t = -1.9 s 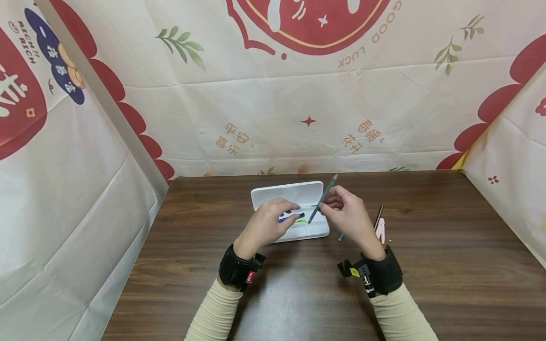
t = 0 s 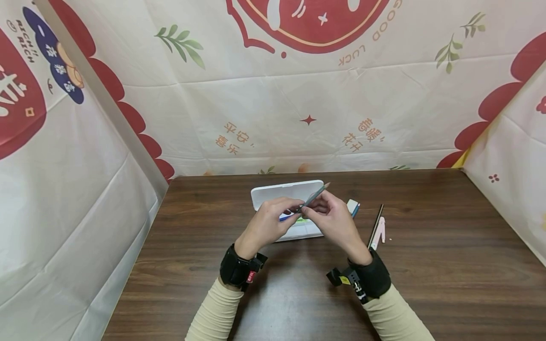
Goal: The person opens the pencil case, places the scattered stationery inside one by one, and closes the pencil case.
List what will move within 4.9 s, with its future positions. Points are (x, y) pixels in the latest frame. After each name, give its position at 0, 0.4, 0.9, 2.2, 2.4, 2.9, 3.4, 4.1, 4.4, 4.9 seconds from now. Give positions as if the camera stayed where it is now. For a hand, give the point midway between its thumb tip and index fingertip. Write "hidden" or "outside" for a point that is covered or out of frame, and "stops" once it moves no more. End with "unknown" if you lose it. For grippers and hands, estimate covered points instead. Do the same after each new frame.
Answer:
gray-green pencil: (313, 198) (313, 198) (310, 197) (297, 200) (297, 200) (297, 203) (297, 206) (296, 209) stops
left hand: (312, 211) (312, 209) (308, 208) (296, 208) (296, 208) (295, 210) (295, 213) stops
right hand: (312, 204) (312, 204) (317, 203) (351, 190) stops

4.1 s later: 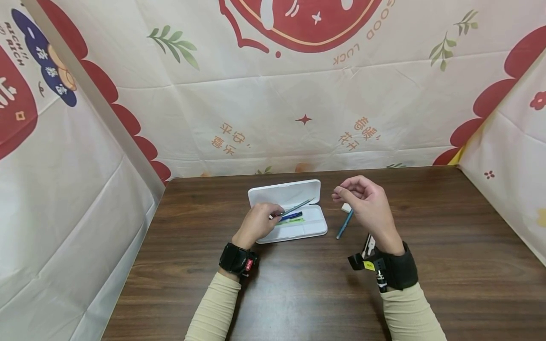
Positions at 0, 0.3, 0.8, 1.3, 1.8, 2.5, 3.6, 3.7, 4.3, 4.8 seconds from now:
right hand: (348, 189) (348, 189) (349, 189) (349, 188) (349, 189) (350, 189) (356, 199) (355, 200) (354, 208) (354, 211)

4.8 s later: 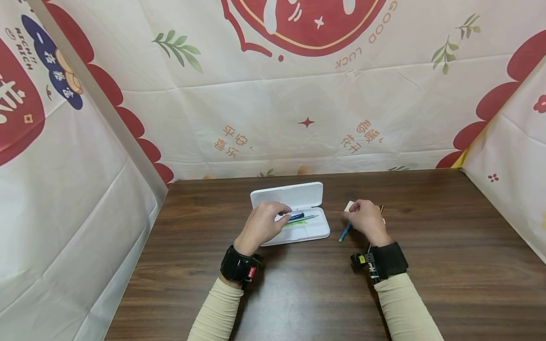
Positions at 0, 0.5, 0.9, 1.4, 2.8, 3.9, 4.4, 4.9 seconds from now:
blue pencil: (348, 225) (348, 224) (352, 224) (354, 222) (347, 203) (334, 201) (320, 208) (311, 211)
left hand: (299, 215) (300, 214) (300, 214) (300, 214) (301, 214) (299, 210) (309, 215) (312, 215)
right hand: (356, 213) (358, 218) (362, 219) (361, 219) (357, 197) (344, 198) (329, 205) (320, 212)

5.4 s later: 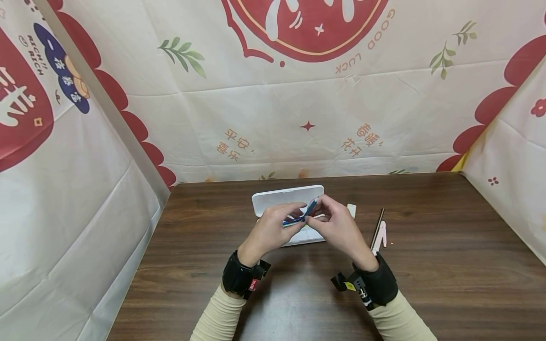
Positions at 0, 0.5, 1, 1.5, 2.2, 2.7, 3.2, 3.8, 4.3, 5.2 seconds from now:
blue pencil: (311, 209) (310, 209) (309, 209) (307, 210) (304, 210) (300, 210) (297, 211) (294, 213) stops
left hand: (315, 215) (316, 216) (315, 218) (312, 219) (310, 218) (305, 218) (300, 219) (296, 221) stops
right hand: (317, 215) (316, 214) (315, 214) (318, 212) (322, 210) (324, 210) stops

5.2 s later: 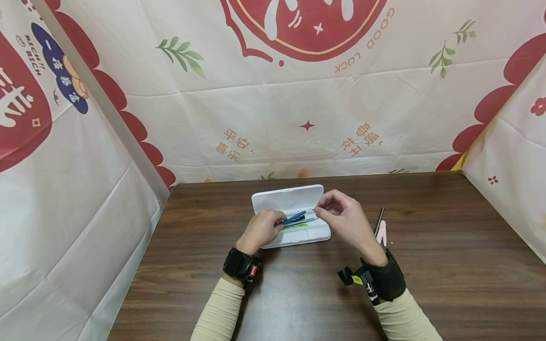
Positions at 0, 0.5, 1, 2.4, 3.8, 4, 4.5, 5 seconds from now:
black pencil with eraser tip: (376, 230) (376, 230) (376, 230) (376, 230) (376, 230) (367, 237) (361, 236) (358, 236)
right hand: (327, 208) (327, 207) (324, 210) (348, 226) (386, 220) (382, 220) (373, 217) (371, 217)

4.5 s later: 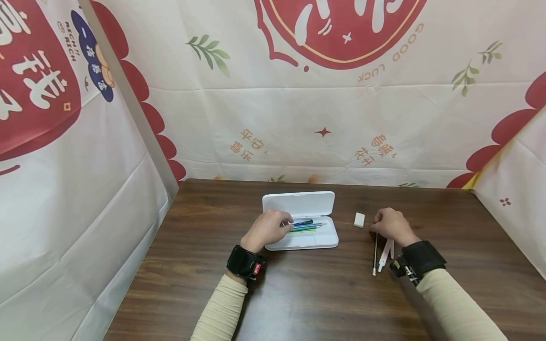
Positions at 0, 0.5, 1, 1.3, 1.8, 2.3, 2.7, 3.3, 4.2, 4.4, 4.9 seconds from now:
black pencil with eraser tip: (376, 245) (373, 245) (373, 246) (374, 247) (373, 246) (372, 237) (367, 234) (360, 231) (352, 231) stops
left hand: (302, 226) (302, 227) (304, 228) (304, 228) (305, 228) (306, 228) (307, 229) (309, 228) (313, 226) stops
right hand: (383, 227) (381, 227) (380, 229) (380, 229) (378, 228) (380, 218) (374, 211) (369, 208) (363, 210) stops

